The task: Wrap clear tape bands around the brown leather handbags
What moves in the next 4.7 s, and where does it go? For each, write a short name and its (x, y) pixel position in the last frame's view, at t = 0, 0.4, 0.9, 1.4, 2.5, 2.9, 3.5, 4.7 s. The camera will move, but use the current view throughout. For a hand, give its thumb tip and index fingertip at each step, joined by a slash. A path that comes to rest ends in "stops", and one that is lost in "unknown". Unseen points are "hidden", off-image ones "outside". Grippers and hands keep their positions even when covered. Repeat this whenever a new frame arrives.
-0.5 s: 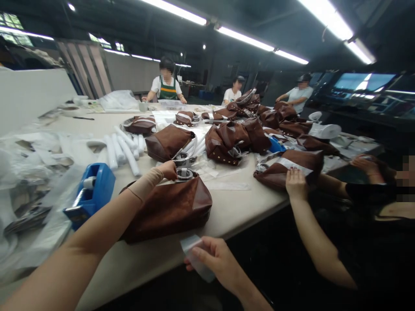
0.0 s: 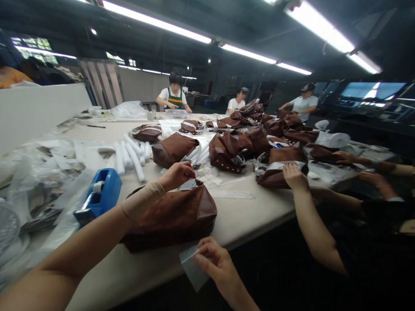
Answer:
brown leather handbag: (172, 218) (161, 213) stops
translucent plastic band: (193, 263) (192, 247) (187, 216) (187, 213) (187, 216) (189, 213) (189, 215) (192, 208)
left hand: (193, 176)/(195, 179) (198, 184)/(201, 186) (192, 212)/(196, 212) (190, 214)/(191, 217) (187, 222)/(188, 225) (187, 229)/(190, 231) (186, 227)/(187, 232) (199, 227)/(202, 228)
right hand: (197, 255)/(195, 259) (194, 245)/(190, 244) (195, 234)/(194, 223) (198, 226)/(194, 228) (193, 215)/(194, 217) (198, 240)/(196, 244) (204, 237)/(203, 239) (193, 202)/(194, 202)

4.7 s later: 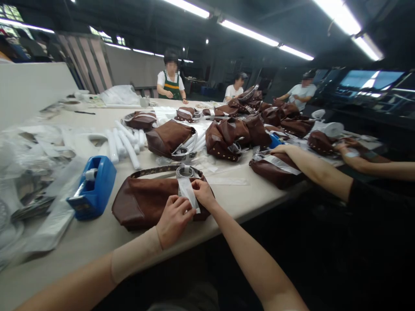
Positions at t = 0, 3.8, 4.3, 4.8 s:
translucent plastic band: (188, 194) (180, 198) (182, 195) (185, 195)
left hand: (195, 211)/(198, 212) (180, 233)/(190, 216) (172, 235)/(188, 213) (183, 225)/(190, 216)
right hand: (189, 189)/(190, 189) (182, 220)/(182, 223) (183, 219)/(185, 226) (184, 217)/(190, 228)

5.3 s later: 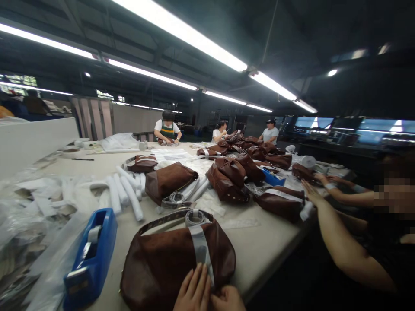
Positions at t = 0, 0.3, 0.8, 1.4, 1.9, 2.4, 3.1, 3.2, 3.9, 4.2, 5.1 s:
brown leather handbag: (176, 257) (176, 257) (176, 257) (176, 257) (176, 257) (178, 262) (187, 268) (187, 269) (194, 283) (196, 286) (190, 273)
translucent plastic band: (201, 248) (201, 251) (201, 250) (206, 256) (210, 243) (230, 246) (230, 246) (230, 246) (230, 246) (230, 246) (222, 252)
left hand: (207, 293)/(211, 279) (200, 302)/(211, 278) (195, 310)/(212, 278) (198, 300)/(201, 260) (221, 300)/(216, 255) (130, 272)/(118, 264) (153, 274)/(138, 261) (153, 279)/(136, 265) (157, 296)/(150, 287) (158, 292)/(149, 286) (155, 291)/(157, 284)

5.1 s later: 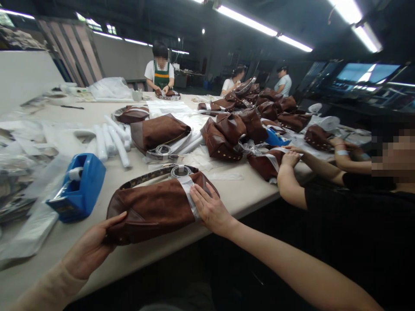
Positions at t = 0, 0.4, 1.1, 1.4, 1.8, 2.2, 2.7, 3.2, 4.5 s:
right hand: (195, 215)/(188, 191) (224, 193)/(225, 198) (207, 207)/(212, 201) (208, 208)/(215, 188) (206, 209)/(199, 193) (207, 210)/(199, 194) (216, 180)/(219, 180) (154, 159)/(158, 159) (304, 280)/(295, 267)

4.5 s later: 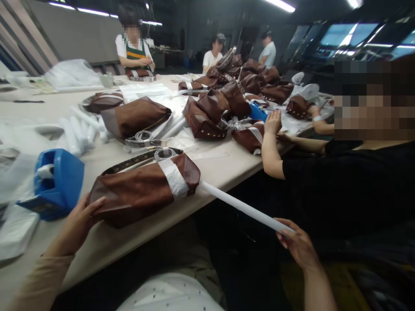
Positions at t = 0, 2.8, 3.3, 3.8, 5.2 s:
white foam tube: (245, 208) (197, 185) stops
translucent plastic strip: hidden (1, 222) (118, 236) (223, 250) (205, 229)
left hand: (109, 198)/(104, 186) outside unknown

